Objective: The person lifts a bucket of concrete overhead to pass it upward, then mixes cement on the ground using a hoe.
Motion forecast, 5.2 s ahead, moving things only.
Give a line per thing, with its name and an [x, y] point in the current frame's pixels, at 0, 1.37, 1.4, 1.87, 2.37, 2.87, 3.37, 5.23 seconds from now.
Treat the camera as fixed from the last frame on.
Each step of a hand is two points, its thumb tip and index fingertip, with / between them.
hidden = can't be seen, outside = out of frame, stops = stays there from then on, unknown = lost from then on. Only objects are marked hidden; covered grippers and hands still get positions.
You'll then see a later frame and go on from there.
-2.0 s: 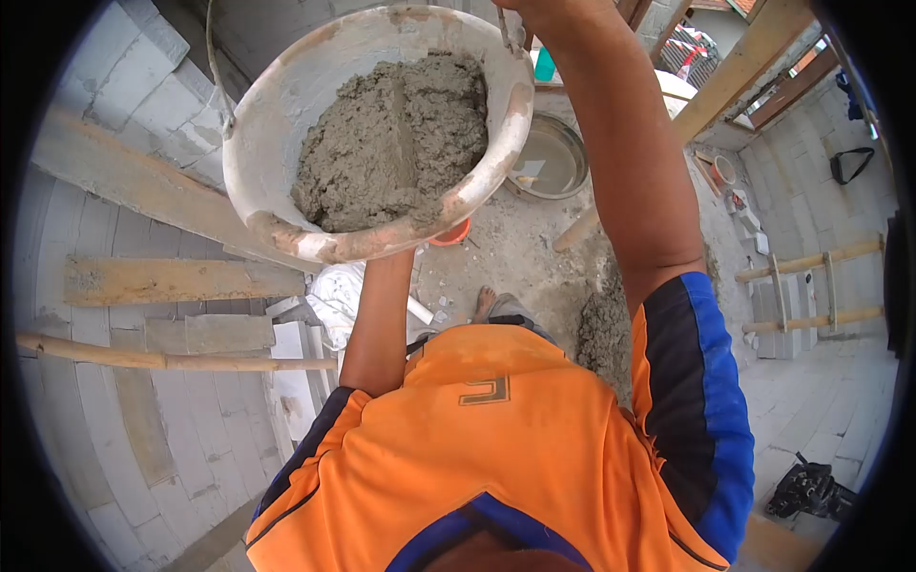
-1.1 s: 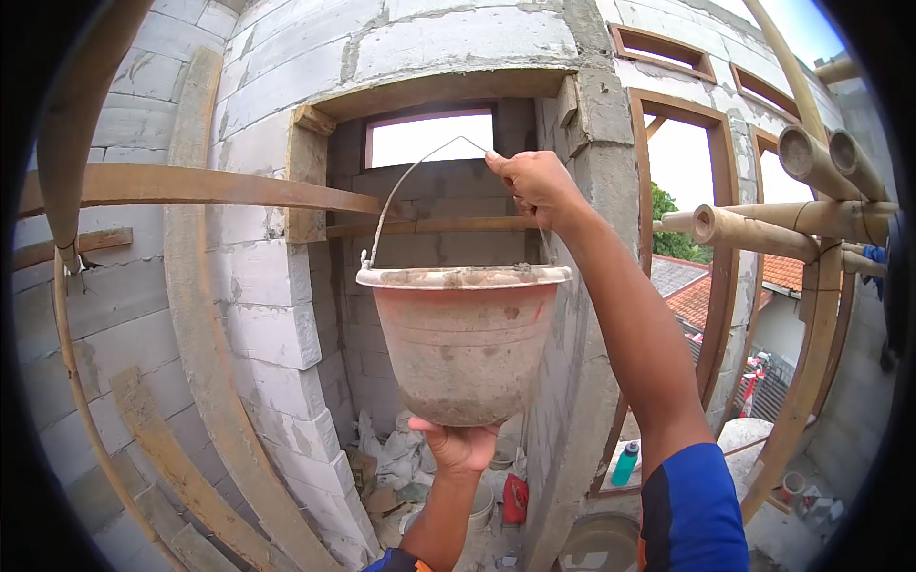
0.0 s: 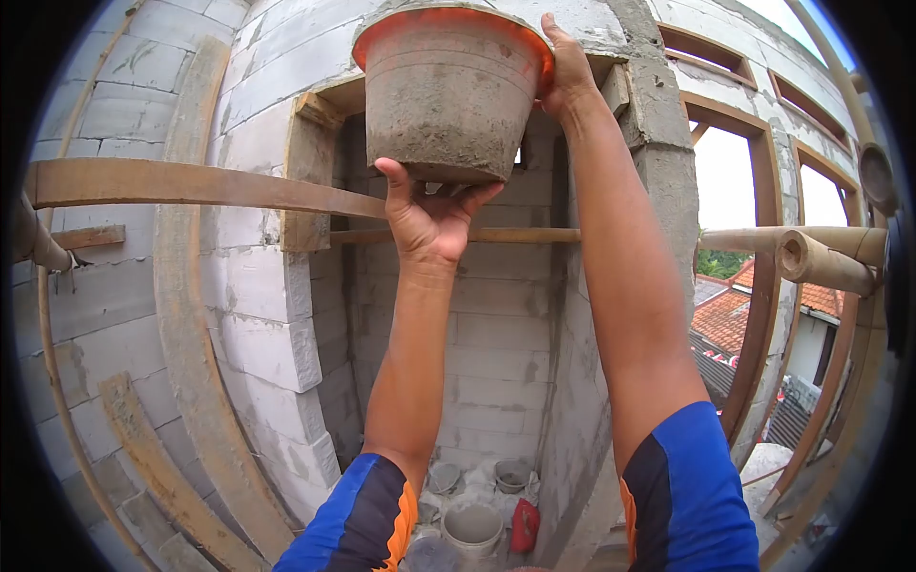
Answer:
cement-stained bucket with wire handle: [449, 94] [408, 45] [408, 46] [399, 42] hidden hidden hidden hidden
left hand: [378, 167]/[430, 153] [348, 44]/[389, 41] [347, 42]/[390, 41] [333, 31]/[371, 32] outside [476, 8]/[422, 43] [415, 424]/[410, 409] unknown
right hand: [539, 18]/[512, 33] outside outside outside [470, 17]/[480, 28] [617, 266]/[608, 272] outside unknown

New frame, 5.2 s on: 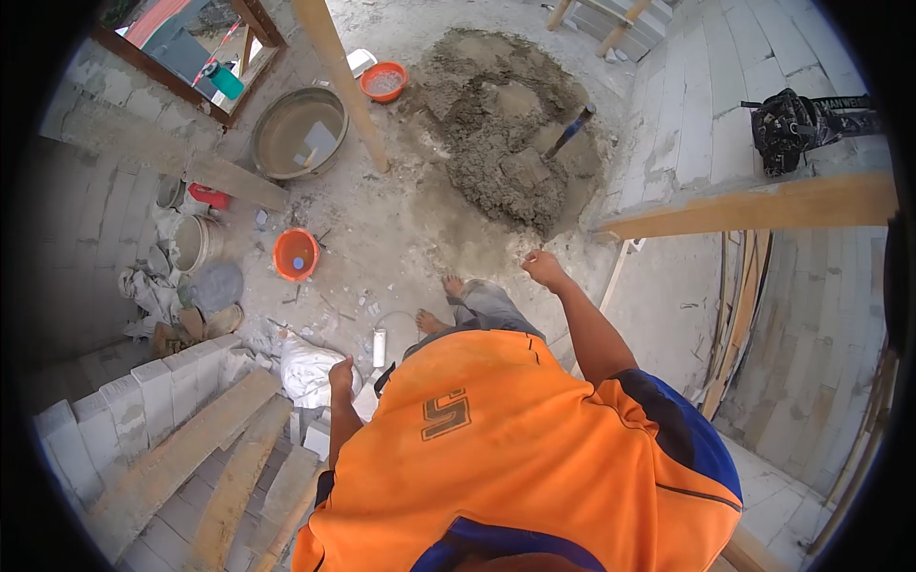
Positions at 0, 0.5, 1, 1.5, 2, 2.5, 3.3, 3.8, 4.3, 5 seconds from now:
blue-handled hoe: [564, 139] [564, 139] [564, 139] [564, 139] [564, 139] [567, 139] [501, 188] [525, 155] [507, 134] [528, 185]
right hand: [520, 266]/[528, 263] [500, 250]/[509, 258] unknown

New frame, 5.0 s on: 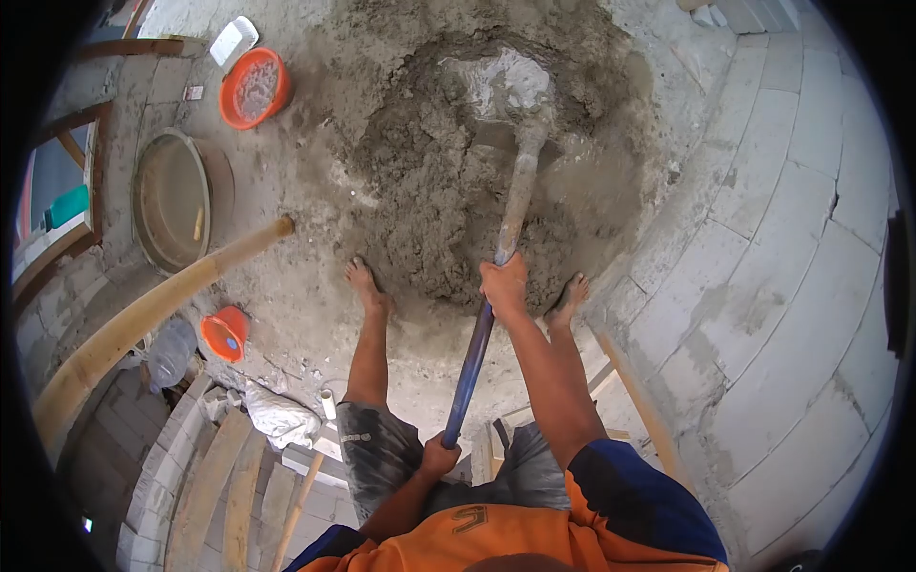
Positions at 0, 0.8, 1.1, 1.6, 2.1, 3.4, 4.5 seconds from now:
blue-handled hoe: [498, 279] [461, 182] [467, 242] [544, 216] [495, 172] [537, 250] [505, 247]
left hand: [458, 443]/[455, 435] [465, 379]/[458, 372] [475, 439]/[470, 432] [467, 383]/[465, 364] [429, 354]/[427, 338] [453, 394]/[451, 375] [409, 393]/[404, 380]
right hand: [487, 261]/[498, 257] [444, 148]/[453, 146] [454, 220]/[470, 214] [522, 185]/[534, 182] [489, 135]/[493, 140] [552, 227]/[562, 226] [501, 238]/[519, 239]

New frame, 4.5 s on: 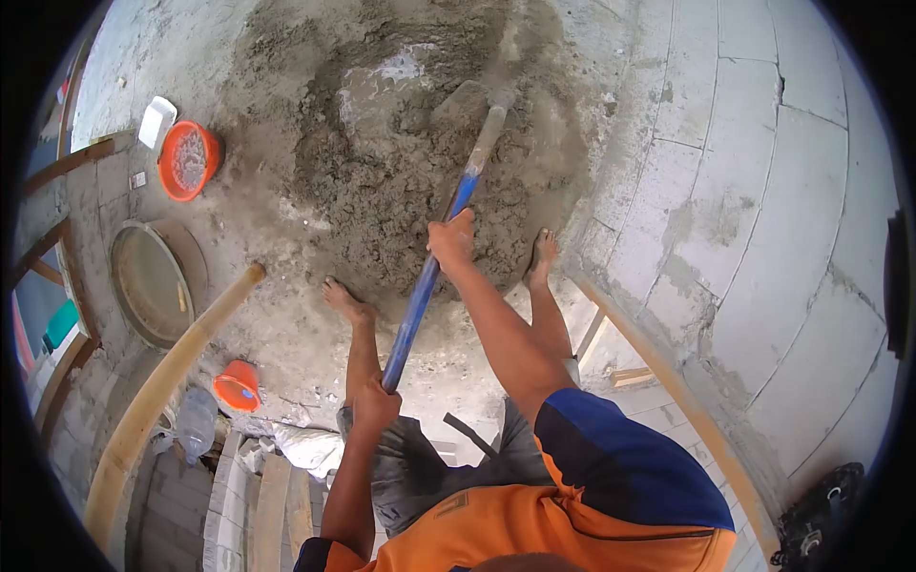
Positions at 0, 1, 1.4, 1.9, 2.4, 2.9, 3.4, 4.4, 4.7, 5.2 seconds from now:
blue-handled hoe: [449, 229] [557, 158] [417, 245] [429, 287] [413, 294] [545, 191] [542, 207] [404, 261] [412, 146] [426, 270]
left hand: [391, 392]/[386, 381] [475, 268]/[472, 254] [340, 420]/[337, 408] [326, 423]/[322, 410] [337, 445]/[332, 434] [454, 338]/[453, 325] [442, 323]/[434, 313] [348, 431]/[333, 404] [422, 312]/[409, 298] [460, 436]/[455, 428]
right hand: [435, 224]/[454, 219] [561, 133]/[565, 139] [421, 203]/[431, 206] [400, 280]/[411, 286] [373, 306]/[389, 304] [544, 161]/[549, 162] [555, 176]/[557, 176] [374, 244]/[382, 251] [405, 102]/[407, 106] [405, 284]/[415, 275]

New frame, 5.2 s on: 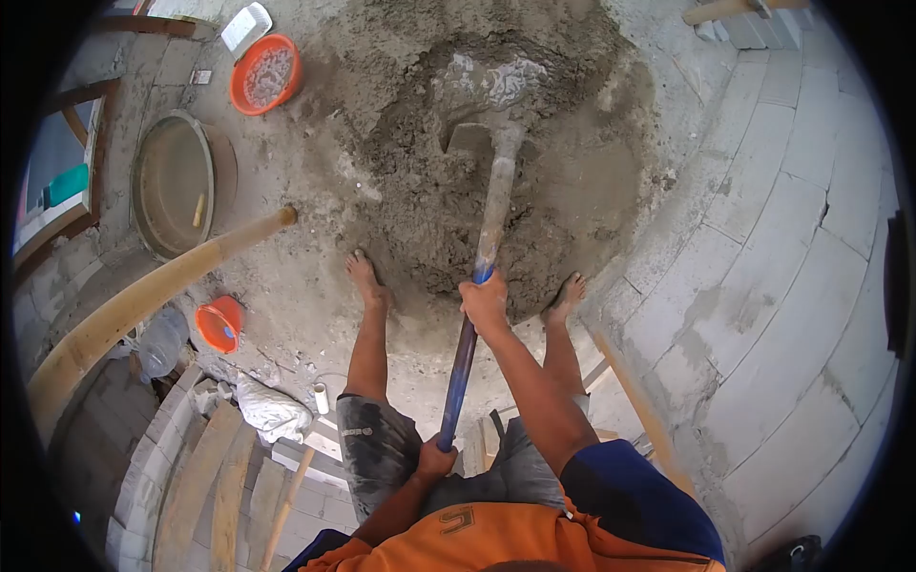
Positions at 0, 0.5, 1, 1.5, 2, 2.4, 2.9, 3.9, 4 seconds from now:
blue-handled hoe: [484, 272] [498, 99] [483, 226] [521, 39] [498, 74] [492, 157] [516, 257] [515, 129] [503, 148]
left hand: [455, 444]/[451, 435] [476, 256]/[468, 248] [460, 407]/[456, 399] [511, 124]/[509, 120] [498, 199]/[494, 198] [480, 337]/[474, 335] [473, 423]/[469, 419] [492, 293]/[483, 289] [476, 322]/[466, 319]
right hand: [467, 277]/[478, 272] [493, 66]/[497, 71] [466, 236]/[476, 232] [518, 9]/[540, 2] [491, 55]/[518, 45] [477, 169]/[495, 161] [488, 310]/[497, 302] [511, 104]/[530, 100] [495, 131]/[513, 127]

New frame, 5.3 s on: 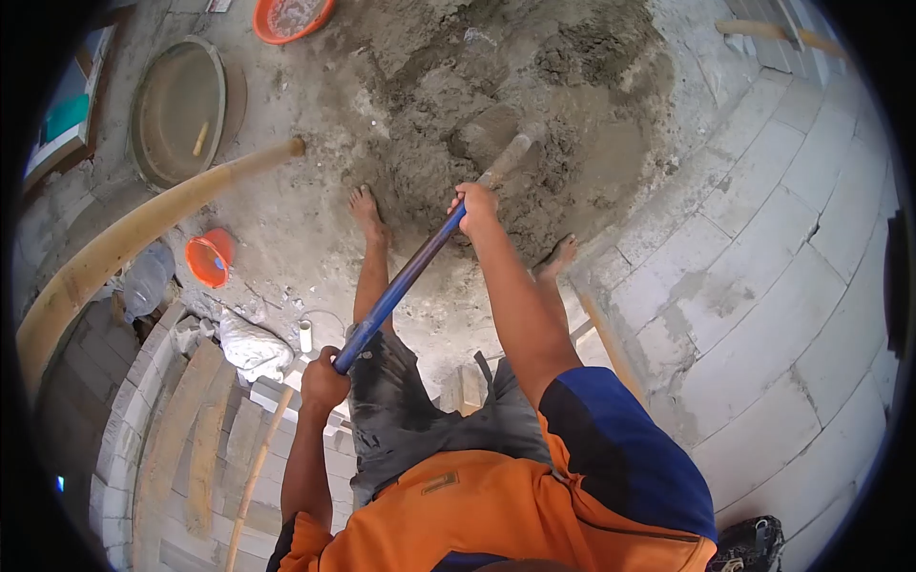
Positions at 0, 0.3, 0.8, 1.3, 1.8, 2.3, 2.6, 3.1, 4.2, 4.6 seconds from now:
blue-handled hoe: [449, 229] [539, 190] [534, 216] [673, 75] [636, 100] [520, 225] [596, 129] [620, 55] [663, 135] [655, 143]
left hand: [342, 374]/[337, 355] [397, 318]/[395, 297] [461, 384]/[456, 370] [641, 159]/[641, 152] [597, 204]/[590, 196] [440, 406]/[437, 402] [505, 282]/[504, 276] [603, 131]/[595, 127] [592, 223]/[585, 219] [608, 232]/[603, 227]
right hand: [461, 187]/[465, 189] [553, 144]/[554, 150] [536, 188]/[543, 190] [671, 49]/[676, 49] [624, 75]/[640, 86] [502, 234]/[514, 233] [577, 125]/[590, 128] [614, 39]/[631, 43] [657, 114]/[666, 120] [654, 116]/[659, 123]

